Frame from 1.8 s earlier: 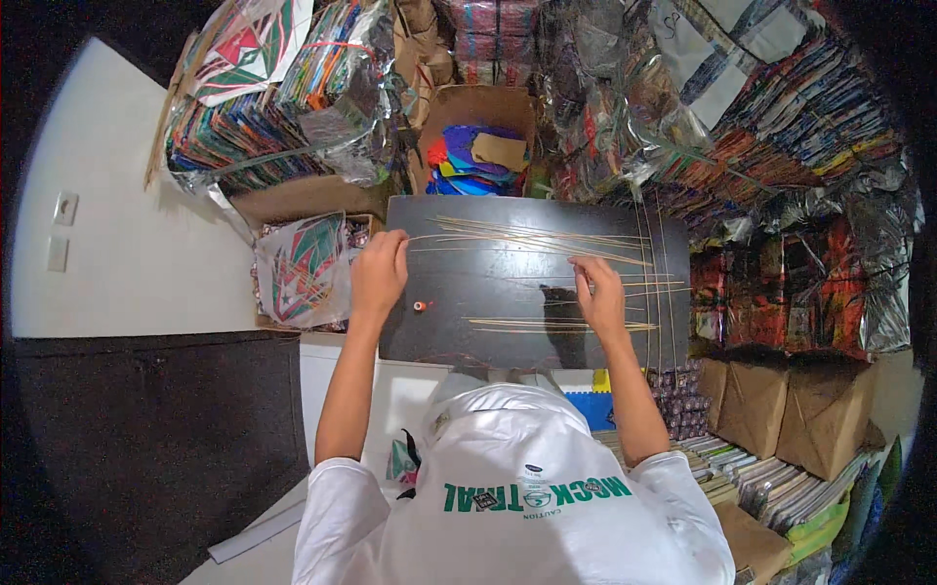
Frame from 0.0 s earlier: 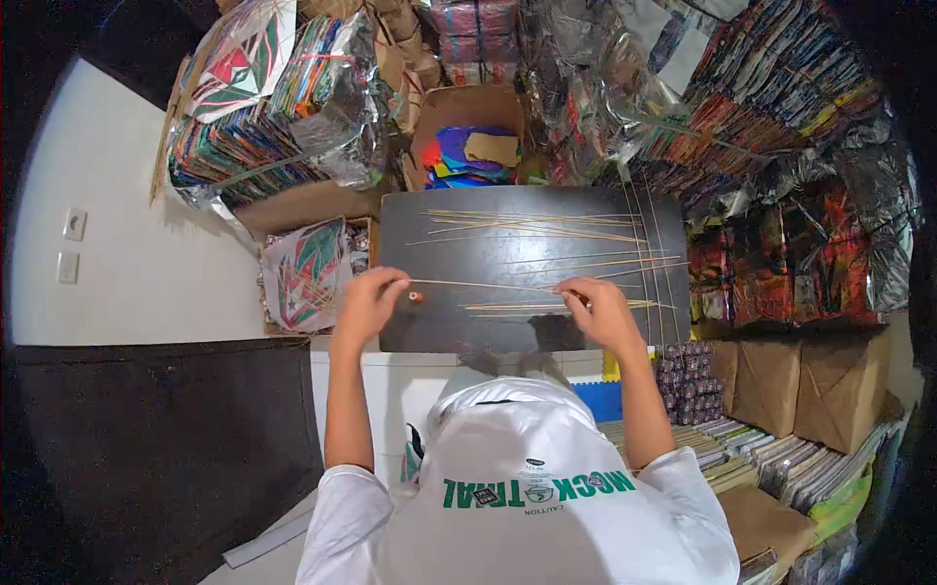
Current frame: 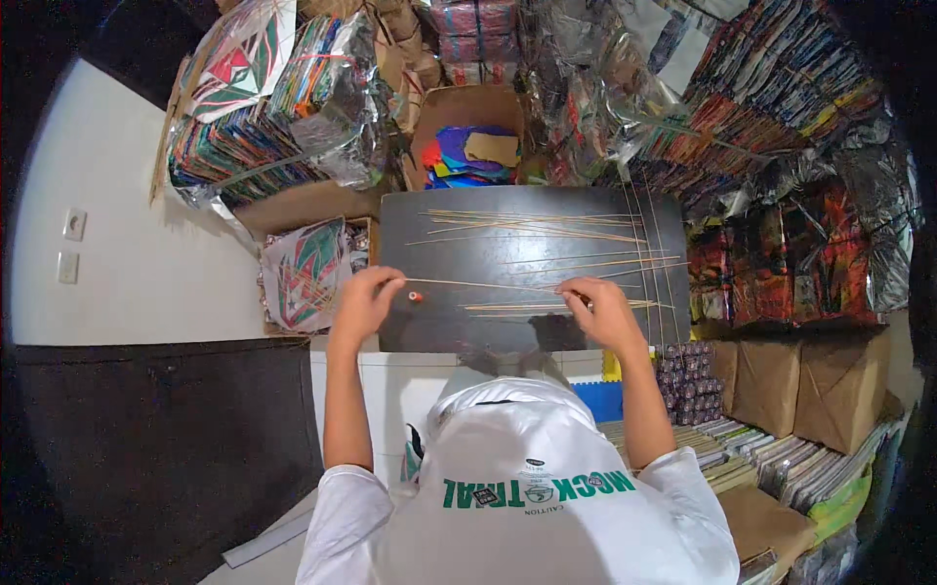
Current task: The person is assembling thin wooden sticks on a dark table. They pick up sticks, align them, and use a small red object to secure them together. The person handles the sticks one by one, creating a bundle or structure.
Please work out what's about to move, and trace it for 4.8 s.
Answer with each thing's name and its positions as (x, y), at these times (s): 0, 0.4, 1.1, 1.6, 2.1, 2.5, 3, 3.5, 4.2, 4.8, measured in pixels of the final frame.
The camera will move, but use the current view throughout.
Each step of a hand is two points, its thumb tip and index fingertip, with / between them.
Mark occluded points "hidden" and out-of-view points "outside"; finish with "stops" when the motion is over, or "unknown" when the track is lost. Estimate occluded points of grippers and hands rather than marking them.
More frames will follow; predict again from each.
thin wooden stick: (483, 285) (476, 279) (501, 289) (529, 255) (518, 263) (510, 265) (508, 282) (511, 283) (483, 259) (475, 203)
left hand: (400, 283)/(399, 277) (373, 279)/(372, 279) (468, 298)/(472, 291) (461, 267)/(464, 261) (460, 276)/(462, 271) (454, 275)/(454, 273) (465, 292)/(460, 284) (459, 281)/(458, 276) (432, 267)/(426, 267) (407, 250)/(404, 243)
right hand: (571, 297)/(564, 290) (587, 291)/(582, 286) (610, 294)/(608, 287) (613, 295)/(613, 288) (605, 291)/(605, 285) (612, 292)/(611, 288) (624, 296)/(624, 290) (632, 293)/(630, 293) (609, 291)/(606, 286) (612, 296)/(610, 292)

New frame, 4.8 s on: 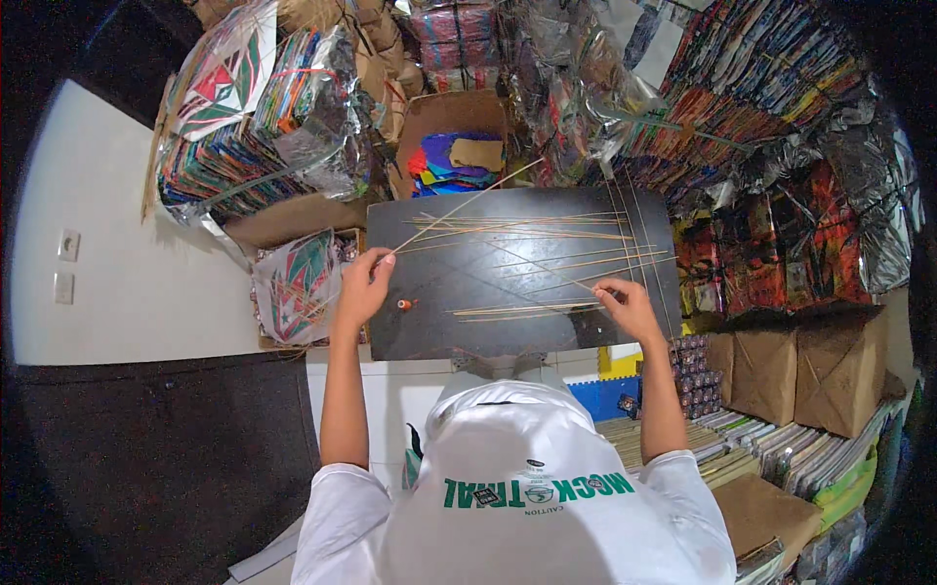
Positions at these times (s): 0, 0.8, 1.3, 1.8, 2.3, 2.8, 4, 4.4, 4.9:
thin wooden stick: (457, 209) (433, 179) (437, 260) (595, 241) (671, 225) (680, 225) (644, 222) (607, 217) (645, 188)
thin wooden stick: (485, 238) (485, 238) (485, 238) (485, 238) (485, 238) (500, 236) (486, 225) (481, 271) (467, 290)
thin wooden stick: hidden (430, 267) (397, 255) (474, 230) (500, 252) (507, 253) (496, 252) stops
left hand: (392, 258)/(389, 252) (397, 247)/(389, 249) (407, 254)/(388, 253) (413, 244)/(412, 243) (475, 252)/(471, 249) (479, 253)/(478, 250) (435, 243)/(440, 237) (452, 280)/(455, 274) (439, 299)/(439, 294)
right hand: (599, 294)/(596, 290) (573, 314)/(569, 312) (562, 315)/(562, 313) (622, 305)/(615, 297) (645, 316)/(645, 307) (653, 318)/(652, 308) (633, 306)/(632, 296) (592, 278)/(586, 274) (592, 275)/(586, 274)

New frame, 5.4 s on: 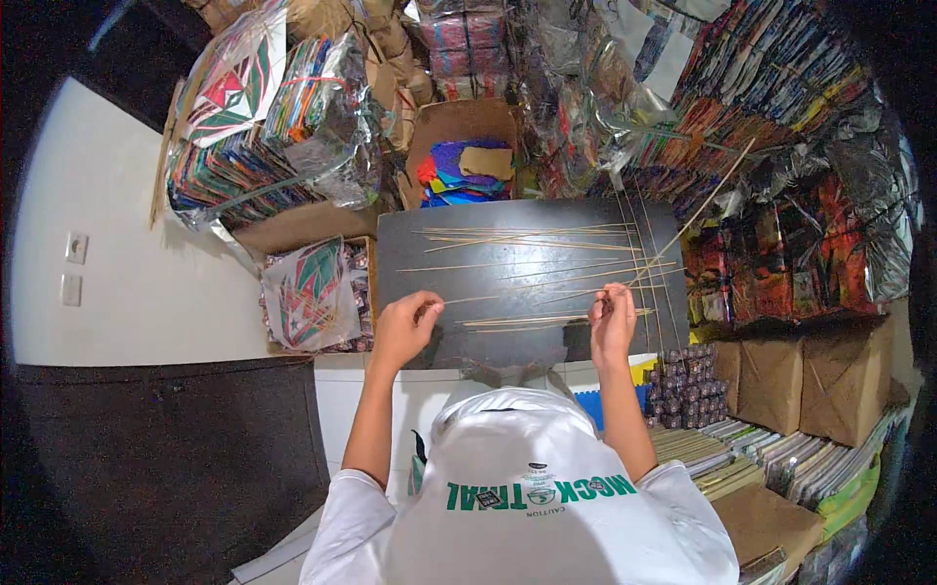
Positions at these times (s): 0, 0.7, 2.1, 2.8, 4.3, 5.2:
thin wooden stick: (691, 219) (643, 198) (476, 269) (513, 324) (543, 201) (546, 182)
thin wooden stick: (476, 298) (482, 305) (541, 329) (507, 335) (413, 392) (482, 359)
left hand: (437, 306)/(437, 303) (474, 310)/(477, 304) (520, 340)/(529, 329) (502, 342)/(509, 329) (406, 403)/(403, 385) (406, 393)/(397, 394)
right hand: (615, 287)/(609, 287) (579, 290)/(570, 284) (555, 331)/(547, 317) (595, 366)/(591, 344) (524, 337)/(517, 343) (570, 324)/(558, 329)

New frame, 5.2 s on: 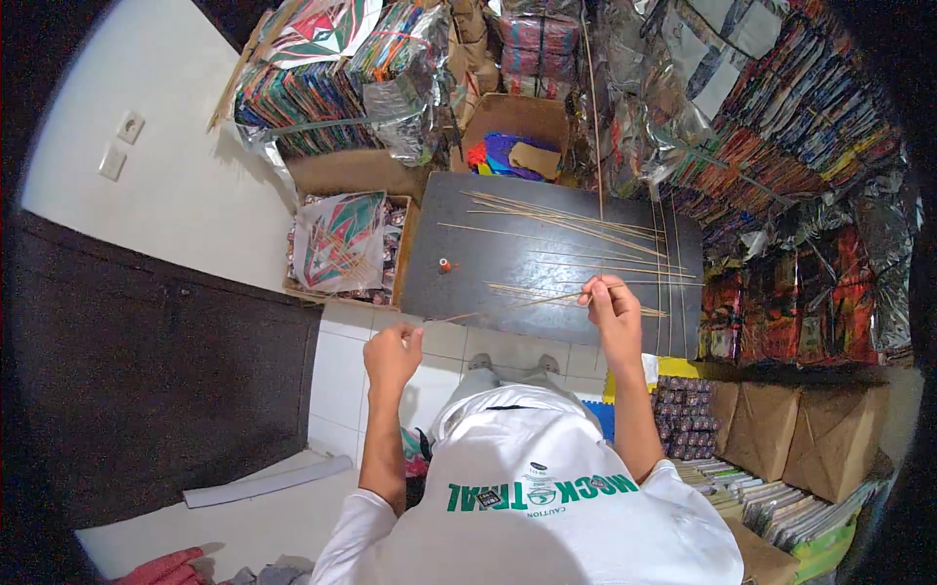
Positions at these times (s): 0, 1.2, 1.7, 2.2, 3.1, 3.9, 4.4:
thin wooden stick: (597, 154) (400, 253) (400, 245) (403, 245) (401, 261) (395, 277) (397, 274)
thin wooden stick: (505, 307) (483, 308) (487, 311) (482, 313) (437, 286) (397, 277) (407, 279)
left hand: (420, 332)/(410, 333) (481, 316)/(485, 308) (486, 319)/(490, 309) (486, 320)/(489, 311) (438, 291)/(438, 279) (398, 282)/(396, 271) (410, 286)/(409, 276)
right hand: (596, 284)/(584, 288) (516, 320)/(506, 316) (512, 318)/(502, 311) (510, 321)/(503, 303) (505, 332)/(498, 317) (515, 334)/(508, 331) (519, 334)/(513, 332)

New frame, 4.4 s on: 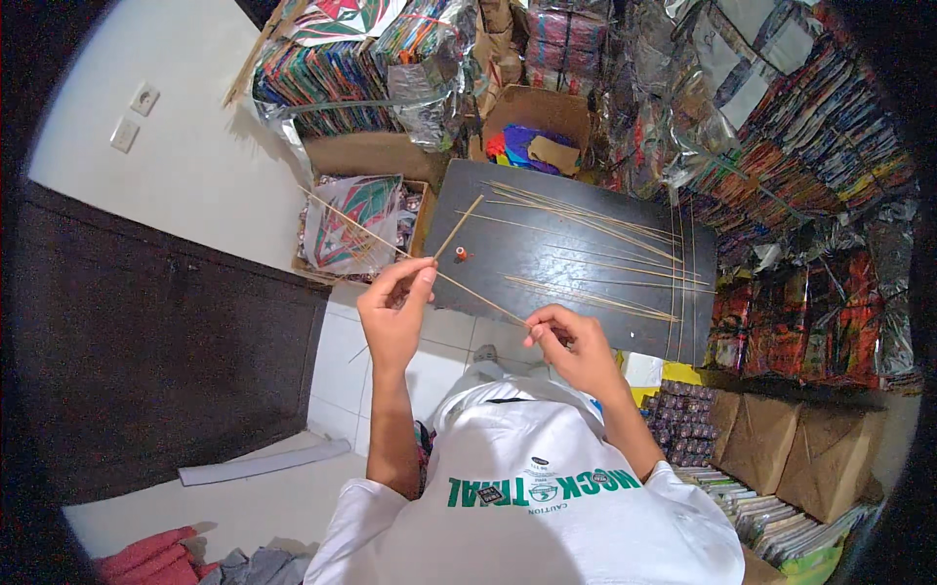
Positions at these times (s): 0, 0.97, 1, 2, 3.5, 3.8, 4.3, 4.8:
thin wooden stick: (417, 260) (436, 205) (436, 205) (415, 213) (414, 238) (423, 265) (438, 258) (426, 246)
thin wooden stick: (427, 266) (523, 305) (524, 305) (511, 303) (507, 310) (408, 266) (381, 254) (473, 271)
left hand: (430, 273)/(430, 263) (518, 312)/(520, 299) (519, 313)/(521, 299) (508, 311)/(508, 299) (504, 313)/(506, 303) (415, 267)/(419, 261) (379, 254)/(385, 249) (471, 273)/(476, 273)
right hand: (537, 329)/(530, 327) (542, 310)/(541, 300) (541, 309)/(540, 299) (528, 314)/(527, 303) (528, 321)/(519, 314) (553, 323)/(549, 320) (592, 302)/(591, 296) (526, 309)/(521, 284)

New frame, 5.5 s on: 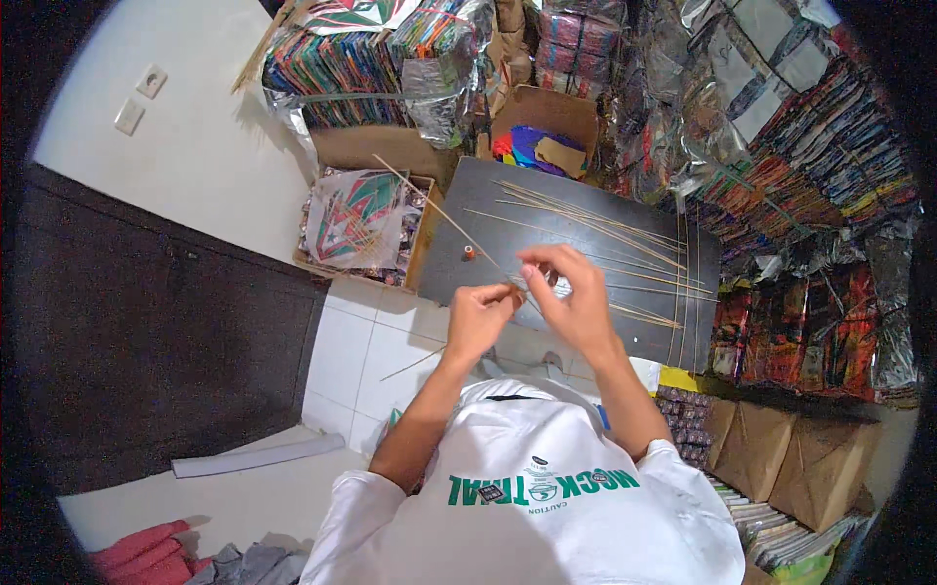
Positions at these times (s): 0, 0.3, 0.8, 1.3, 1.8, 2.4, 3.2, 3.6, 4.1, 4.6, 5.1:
thin wooden stick: (476, 244) (520, 262) (519, 265) (531, 265) (532, 265) (530, 263) (529, 264) (529, 266) (534, 269) (519, 267) (506, 266)
thin wooden stick: (483, 325) (500, 327) (498, 326) (503, 324) (503, 323) (502, 322) (501, 323) (499, 325) (502, 329) (504, 329) (496, 327)
left hand: (518, 295)/(520, 297) (540, 310)/(540, 308) (536, 315)/(542, 312) (543, 323)/(543, 321) (544, 321)/(541, 322) (540, 319)/(540, 319) (541, 322)/(540, 324) (538, 322)/(537, 326) (537, 329)/(536, 331) (537, 330)/(536, 333) (529, 321)/(533, 323)
right hand: (530, 272)/(527, 254) (499, 229)/(502, 217) (500, 212)/(505, 210) (508, 211)/(510, 212) (511, 207)/(510, 205) (516, 193)/(512, 186) (528, 178)/(526, 170) (533, 177)/(531, 170) (534, 177)/(533, 169) (534, 183)/(531, 165) (520, 223)/(516, 205)

